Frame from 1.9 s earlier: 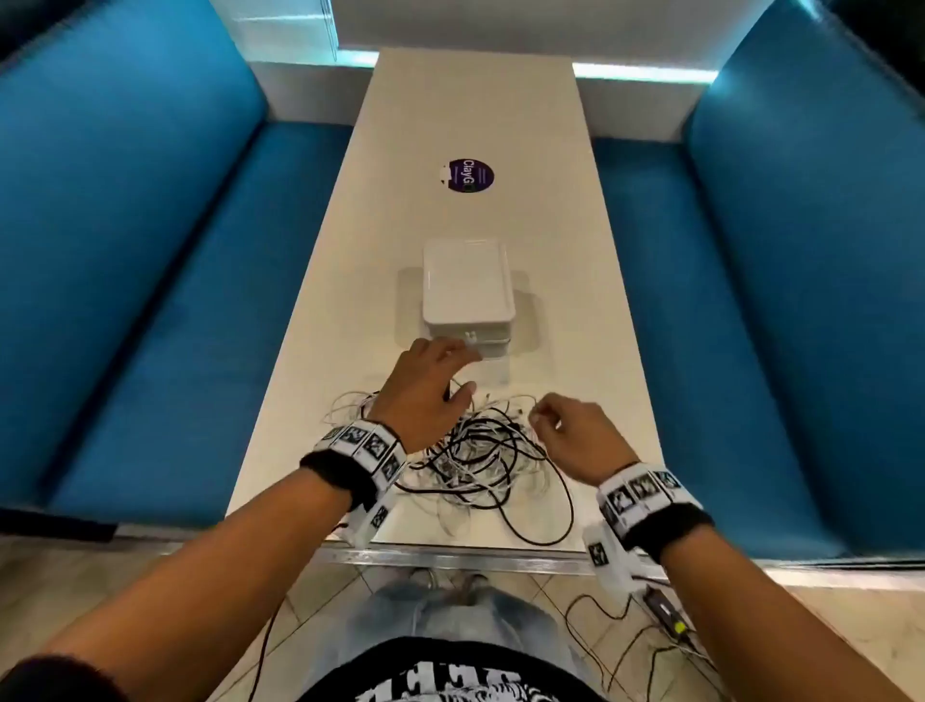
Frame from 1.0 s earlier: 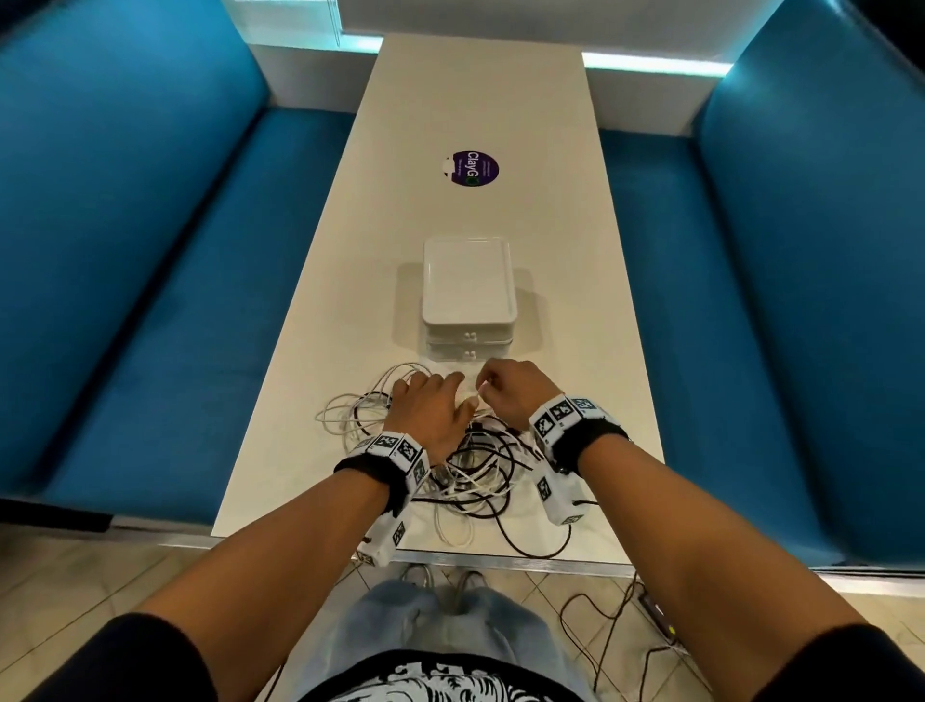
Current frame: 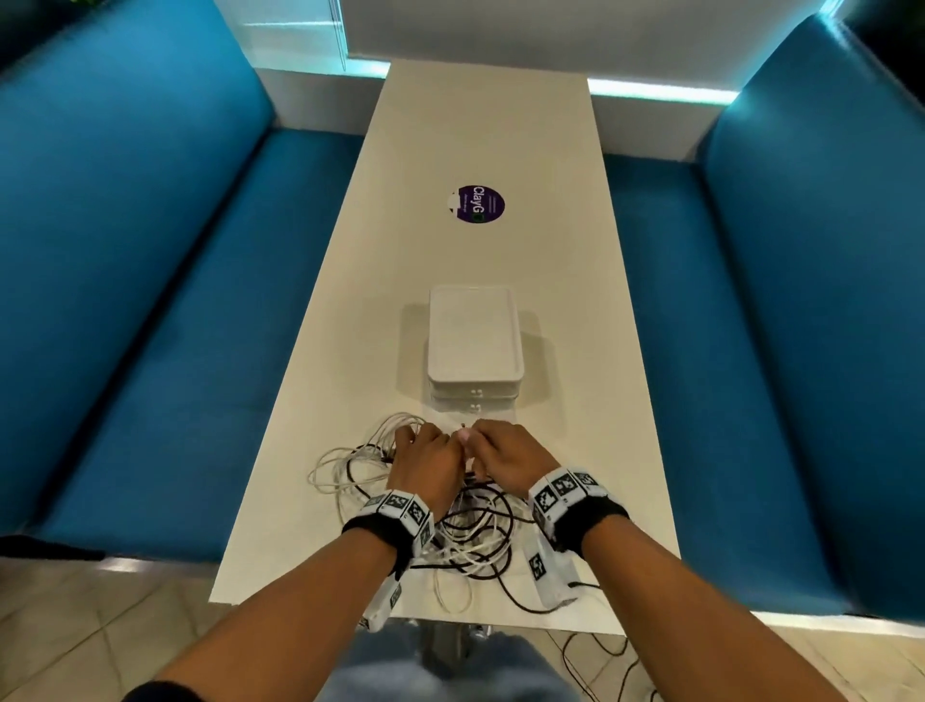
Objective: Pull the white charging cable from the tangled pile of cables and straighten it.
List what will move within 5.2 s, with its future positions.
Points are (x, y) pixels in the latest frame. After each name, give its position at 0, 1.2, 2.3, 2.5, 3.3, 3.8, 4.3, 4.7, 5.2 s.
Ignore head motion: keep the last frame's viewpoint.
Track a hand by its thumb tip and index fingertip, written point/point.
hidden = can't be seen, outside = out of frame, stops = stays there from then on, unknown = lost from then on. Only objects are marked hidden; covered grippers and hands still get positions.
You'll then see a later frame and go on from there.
white charging cable: (467, 431) (495, 476) (528, 460) (530, 468) (523, 486) (539, 488) (525, 477) (562, 462) (551, 486)
tangled pile of cables: (441, 514) (406, 509) (390, 504) (381, 507) (381, 507) (377, 502) stops
left hand: (451, 457)/(460, 452) (446, 483)/(469, 481) (500, 460)/(517, 434) (525, 475)/(520, 461) (499, 493)/(498, 488) (501, 498)/(493, 495) (499, 494)/(498, 486) (504, 491)/(498, 477) (492, 496)/(487, 489)
right hand: (463, 430)/(471, 457) (507, 470)/(513, 469) (550, 467)/(552, 465) (542, 468)/(546, 466) (521, 493)/(519, 495) (574, 488)/(558, 491) (529, 488)/(533, 436) (514, 501)/(510, 480) (592, 491)/(577, 493)

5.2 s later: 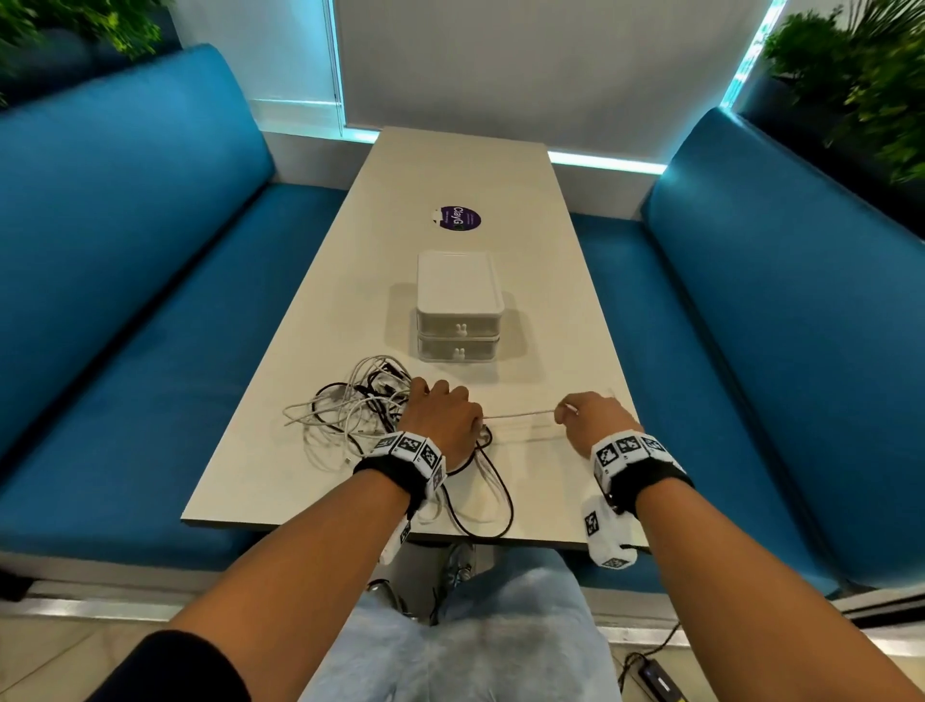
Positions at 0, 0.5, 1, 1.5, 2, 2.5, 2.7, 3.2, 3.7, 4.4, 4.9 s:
white charging cable: (532, 412) (558, 385) (534, 418) (565, 389) (583, 392) (587, 394) (613, 394) (591, 386) (581, 383) (613, 362) (600, 375)
left hand: (476, 416)/(472, 419) (473, 420)/(473, 422) (471, 422)/(466, 417) (474, 423)/(465, 424) (467, 417)/(455, 420) (469, 416)/(466, 418) (455, 420)/(454, 416) (452, 425)/(456, 421) (457, 412)/(446, 408) (460, 412)/(458, 413) (461, 413)/(455, 420)
right hand: (570, 411)/(556, 418) (490, 415)/(495, 426) (560, 411)/(555, 418) (487, 421)/(489, 430) (537, 416)/(533, 421) (490, 413)/(495, 421) (529, 408)/(532, 418) (487, 411)/(496, 361) (523, 404)/(520, 410) (477, 410)/(477, 417) (542, 406)/(542, 395)

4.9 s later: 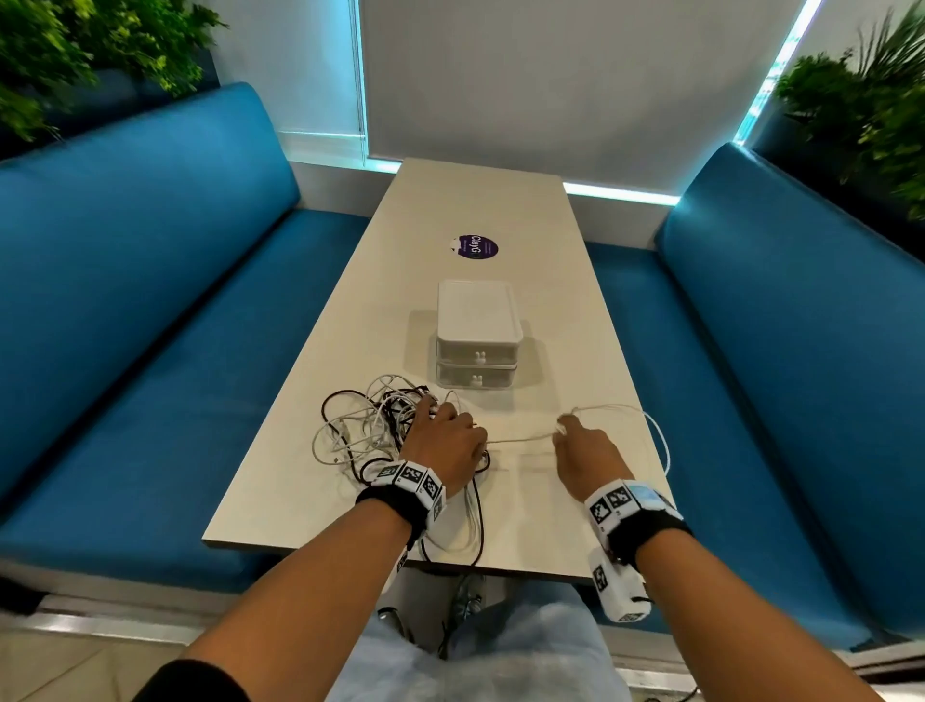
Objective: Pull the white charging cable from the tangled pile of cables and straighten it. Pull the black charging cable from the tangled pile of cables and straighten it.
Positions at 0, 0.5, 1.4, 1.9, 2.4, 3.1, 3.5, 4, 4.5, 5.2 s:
white charging cable: (619, 407) (612, 410) (629, 410) (611, 439) stops
black charging cable: (480, 514) (480, 514) (480, 514) (480, 514) (480, 514) (492, 436) (523, 437) (529, 425) (513, 446) (508, 423)
tangled pile of cables: (373, 428) (372, 428) (355, 425) (352, 424) (352, 423) (359, 425) (372, 429) (366, 431) (367, 434) (377, 435)
left hand: (479, 441)/(472, 447) (484, 445)/(475, 448) (462, 432)/(456, 435) (457, 448)/(459, 431) (452, 453)/(457, 428) (466, 442)/(460, 441) (488, 443)/(488, 439) (484, 439)/(474, 450) (485, 451)/(478, 454) (493, 461)/(486, 448)
right hand: (560, 436)/(560, 425) (502, 438)/(506, 445) (625, 458)/(635, 439) (502, 439)/(502, 444) (470, 451)/(468, 450) (514, 448)/(514, 449) (521, 442)/(525, 446) (519, 425)/(537, 455) (538, 436)/(533, 441) (484, 420)/(486, 434)

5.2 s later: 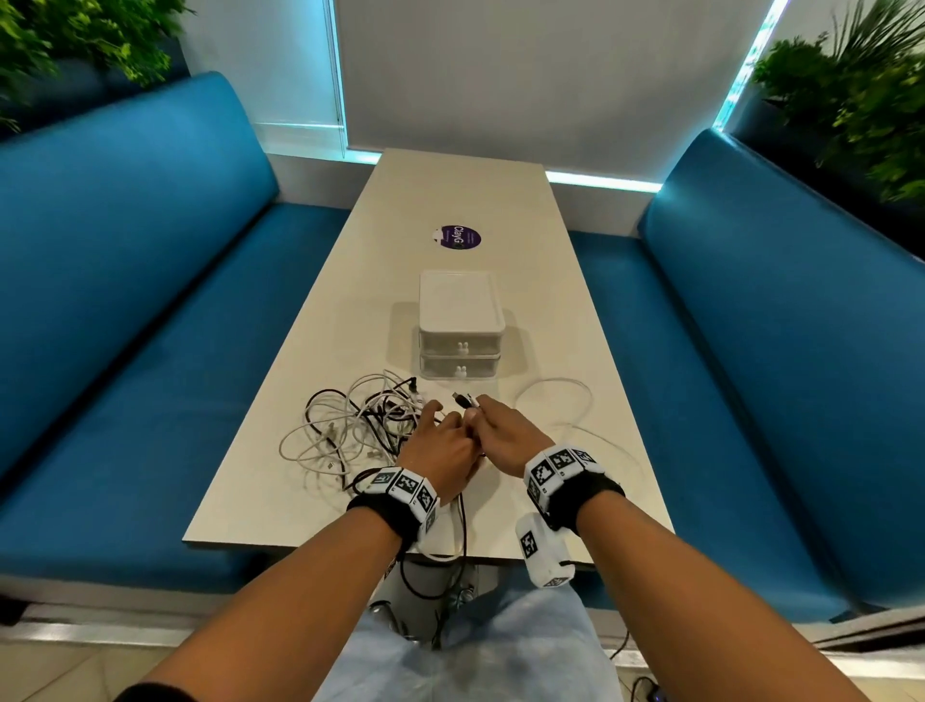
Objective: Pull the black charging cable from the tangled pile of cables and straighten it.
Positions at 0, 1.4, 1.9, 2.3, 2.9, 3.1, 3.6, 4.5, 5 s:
black charging cable: (468, 407) (479, 403) (495, 435) (495, 440) (498, 439) (508, 438) (512, 434) (531, 434) (504, 433)
tangled pile of cables: (360, 428) (367, 429) (370, 429) (375, 421) (416, 434) (430, 436) (401, 416) (382, 411) (384, 419)
left hand: (478, 451)/(471, 439) (473, 450)/(479, 425) (466, 455)/(467, 445) (465, 452)/(464, 432) (464, 460)/(459, 412) (418, 443)/(438, 408) (482, 447)/(483, 424) (514, 461)/(498, 436) (481, 449)/(494, 444)
right hand: (467, 410)/(470, 424) (482, 403)/(491, 427) (486, 443)/(499, 451) (510, 435)/(521, 440) (517, 437)/(529, 444) (530, 435)/(540, 442) (520, 437)/(530, 444) (563, 435)/(570, 442) (519, 442)/(514, 450)

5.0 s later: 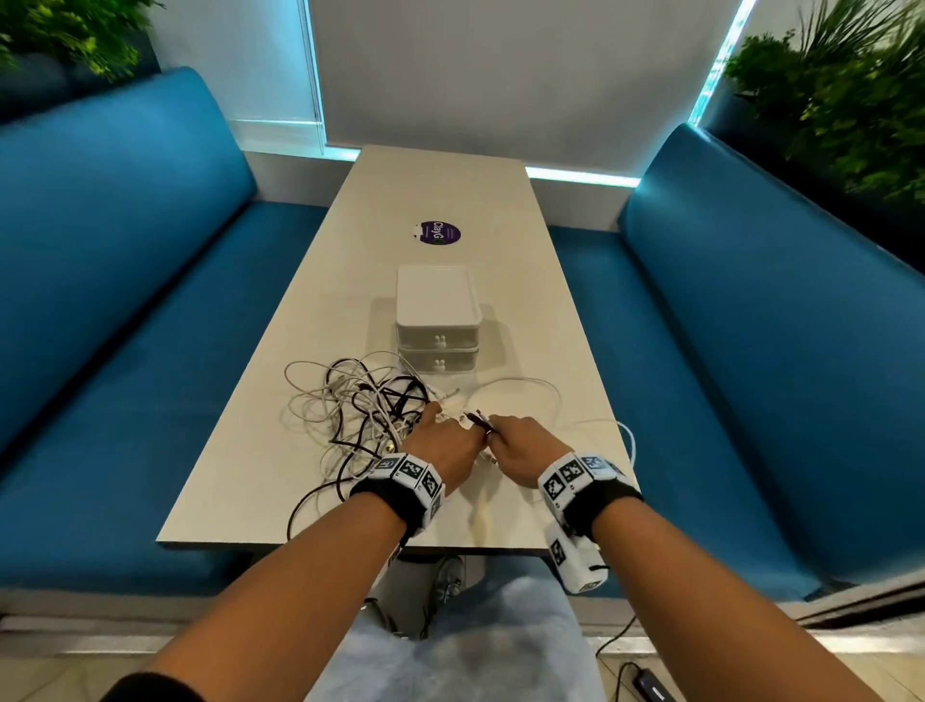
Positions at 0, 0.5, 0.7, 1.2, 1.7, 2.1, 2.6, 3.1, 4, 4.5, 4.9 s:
black charging cable: (481, 424) (491, 435) (474, 434) (483, 440) (527, 405) (521, 401) (482, 433) (496, 383) (534, 406) (533, 382) (546, 400)
left hand: (459, 441)/(473, 436) (449, 445)/(448, 449) (450, 444)/(452, 448) (431, 443)/(433, 447) (433, 452)/(438, 455) (435, 447)/(436, 452) (430, 441)/(431, 448) (437, 435)/(433, 437) (429, 439)/(438, 447) (441, 433)/(447, 435) (426, 445)/(435, 432)
right hand: (496, 433)/(492, 441) (516, 426)/(520, 426) (485, 431)/(485, 435) (521, 435)/(515, 442) (475, 440)/(474, 440) (480, 447)/(480, 464) (505, 427)/(507, 416) (467, 433)/(471, 439) (511, 423)/(513, 424) (467, 438)/(466, 445) (493, 431)/(499, 441)

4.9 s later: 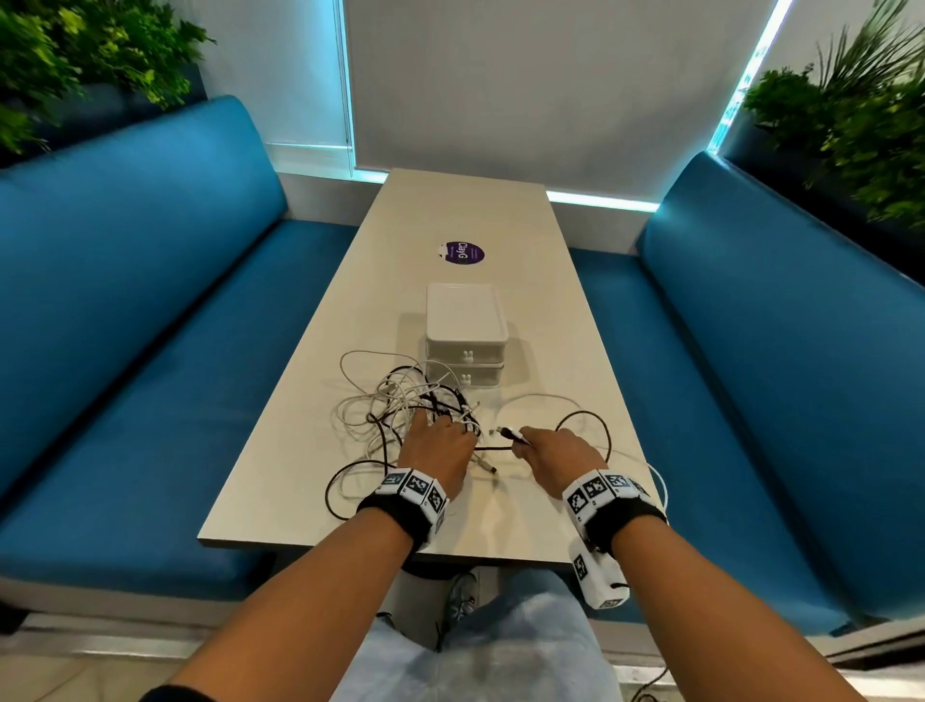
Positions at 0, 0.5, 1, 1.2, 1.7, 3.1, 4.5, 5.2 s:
black charging cable: (571, 415) (575, 419) (579, 421) (582, 424) (579, 424) (577, 439) (574, 453) (516, 438)
left hand: (453, 456)/(462, 444) (486, 477)/(470, 448) (439, 456)/(457, 436) (433, 454)/(457, 436) (487, 449)/(460, 433) (466, 456)/(471, 448) stops
right hand: (519, 445)/(524, 454) (532, 448)/(536, 456) (529, 449)/(531, 457) (530, 445)/(535, 454) (528, 450)/(533, 458) (502, 452)/(500, 461) (490, 446)/(497, 458) (542, 427)/(547, 441)

